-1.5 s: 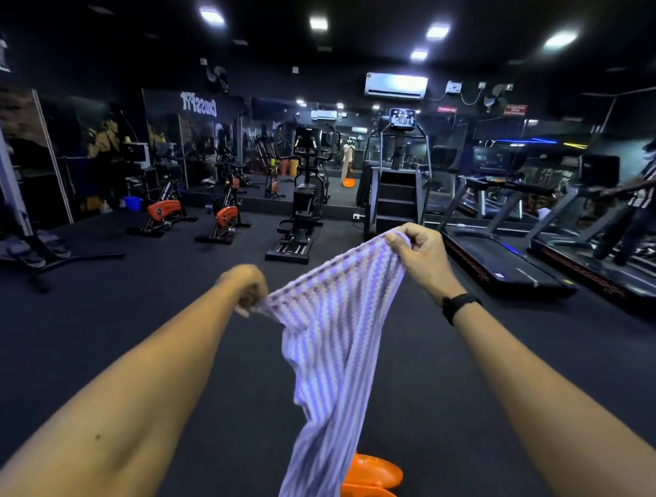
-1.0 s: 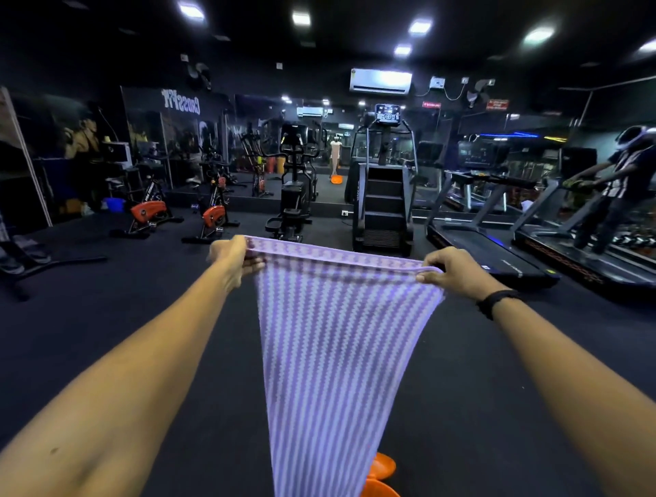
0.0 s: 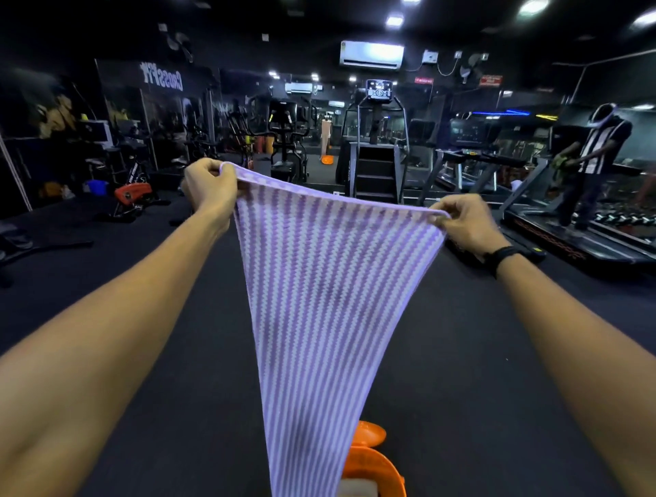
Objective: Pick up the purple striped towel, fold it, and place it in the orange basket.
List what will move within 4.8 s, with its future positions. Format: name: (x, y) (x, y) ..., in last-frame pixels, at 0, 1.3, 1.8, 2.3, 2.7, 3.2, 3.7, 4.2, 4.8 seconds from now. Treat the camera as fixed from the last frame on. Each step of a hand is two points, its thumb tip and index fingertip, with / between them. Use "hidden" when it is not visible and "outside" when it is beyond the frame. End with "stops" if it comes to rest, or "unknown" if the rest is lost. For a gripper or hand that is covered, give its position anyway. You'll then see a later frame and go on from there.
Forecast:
purple striped towel: (323, 323) (336, 325) (336, 347) (334, 355) (326, 366) (329, 363) (330, 349) stops
left hand: (224, 173)/(233, 180) (250, 201)/(260, 209) (266, 251)/(264, 254) (295, 262)/(287, 270) (347, 259)/(345, 272) (345, 277)/(342, 276) (331, 260)/(338, 254) (325, 268)/(335, 260) (301, 255)/(310, 252)
right hand: (429, 219)/(428, 220) (445, 238)/(432, 239) (421, 285)/(424, 286) (398, 283)/(403, 278) (352, 269)/(363, 255) (357, 259)/(354, 264) (353, 266)/(352, 266) (361, 321)/(354, 326) (358, 287)/(368, 280)

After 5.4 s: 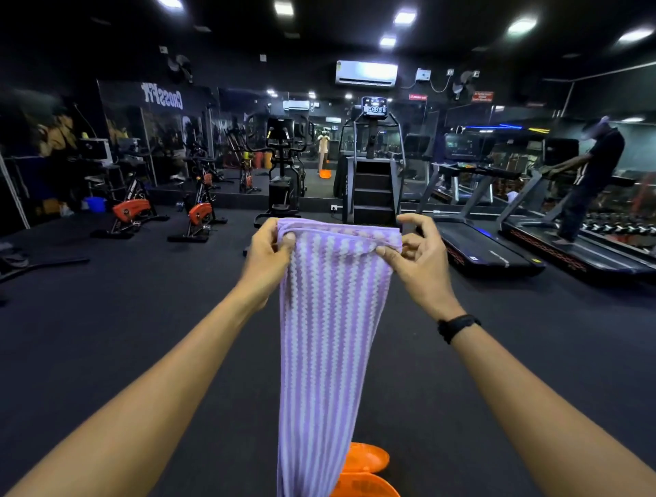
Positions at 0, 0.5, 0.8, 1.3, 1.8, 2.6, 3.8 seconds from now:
purple striped towel: (326, 354) (342, 374) (351, 320) (359, 347) (364, 376) (360, 393) (344, 380)
left hand: (293, 236)/(303, 234) (314, 251)/(317, 249) (349, 296)/(347, 286) (350, 265)/(352, 261) (344, 274)/(350, 280) (356, 293)/(361, 289) (340, 269)/(321, 265)
right hand: (373, 251)/(390, 231) (397, 254)/(402, 243) (377, 300)/(372, 295) (394, 268)/(381, 261) (393, 288)/(382, 284) (393, 282)/(385, 279) (371, 285)/(366, 268)

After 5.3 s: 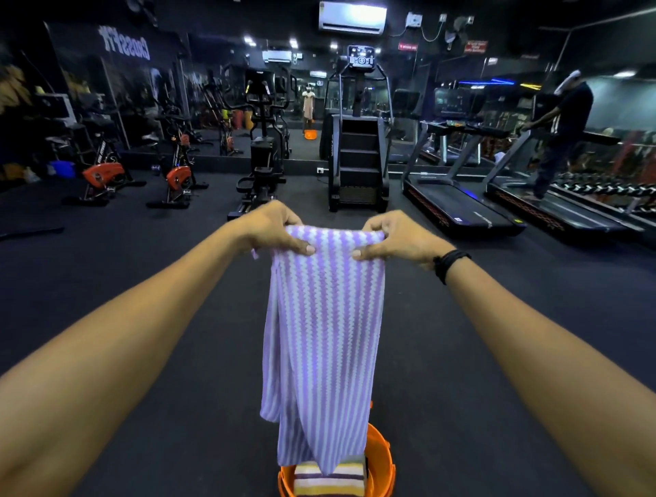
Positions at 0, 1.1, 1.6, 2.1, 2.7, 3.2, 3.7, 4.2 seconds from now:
purple striped towel: (327, 343) (342, 259) (326, 213) (348, 317) (320, 291) (331, 303) (342, 284) (341, 280)
left hand: (321, 224)/(304, 220) (297, 199)/(301, 180) (316, 229)/(312, 214) (320, 201)/(334, 166) (277, 217)/(290, 217) (312, 230)/(308, 234) (332, 275)/(327, 241) (319, 261)/(321, 250)
right hand: (356, 231)/(364, 223) (369, 209)/(374, 203) (382, 205)/(387, 187) (359, 203)/(360, 174) (363, 223)/(356, 218) (371, 236)/(365, 242) (379, 216)/(368, 224) (361, 246)/(356, 230)

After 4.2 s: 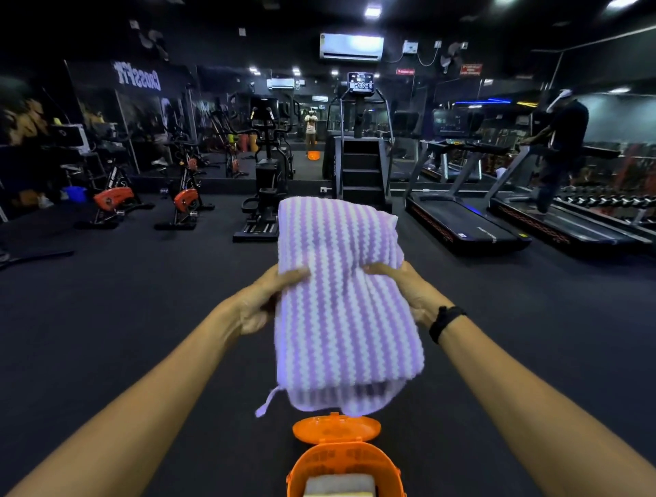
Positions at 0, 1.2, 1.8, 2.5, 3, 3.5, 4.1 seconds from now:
purple striped towel: (342, 302) (329, 307) (327, 296) (375, 319) (355, 371) (366, 450) outside
left hand: (320, 285)/(322, 273) (284, 268)/(294, 266) (281, 279)/(296, 300) (337, 292)/(329, 285) (302, 338)/(295, 343) (292, 406)/(289, 407) outside/(326, 473)
right hand: (360, 268)/(356, 252) (363, 285)/(359, 262) (357, 290)/(347, 275) (387, 296)/(377, 293) (361, 358)/(368, 350) (364, 434)/(387, 428) outside/(339, 480)

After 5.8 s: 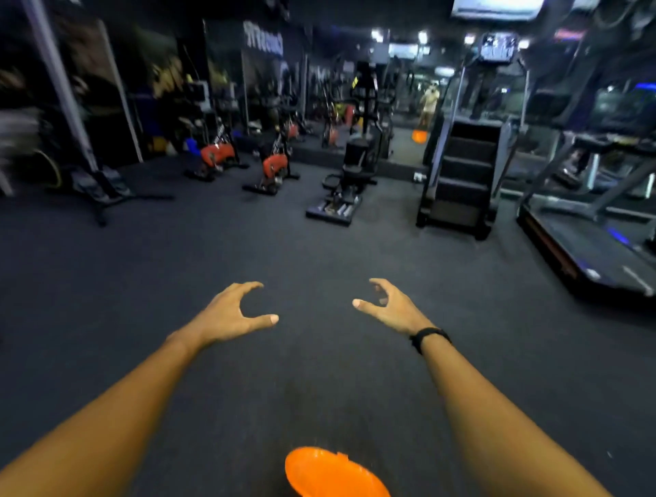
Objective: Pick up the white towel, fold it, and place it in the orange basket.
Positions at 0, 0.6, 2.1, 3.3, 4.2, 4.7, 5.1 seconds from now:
left hand: (275, 313)/(260, 276) outside unknown
right hand: (352, 297)/(367, 277) (11, 215)/(101, 178) outside outside outside outside outside

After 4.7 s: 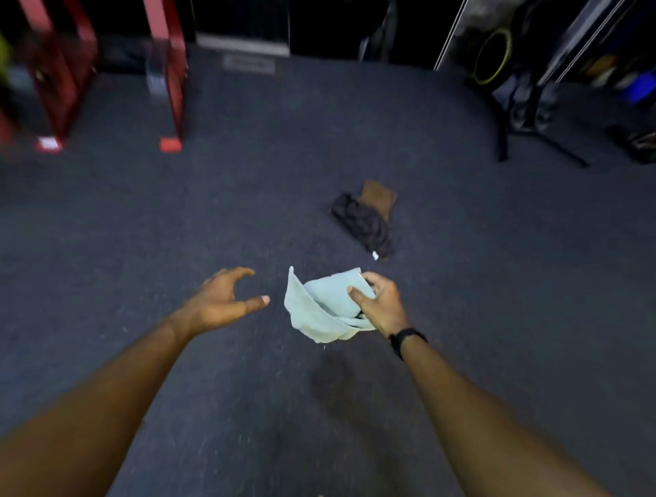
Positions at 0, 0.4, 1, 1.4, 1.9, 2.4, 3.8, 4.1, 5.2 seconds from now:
white towel: (328, 306) (640, 249) hidden hidden hidden hidden hidden hidden hidden
left hand: (269, 299)/(254, 271) outside unknown
right hand: (352, 291)/(350, 289) outside unknown

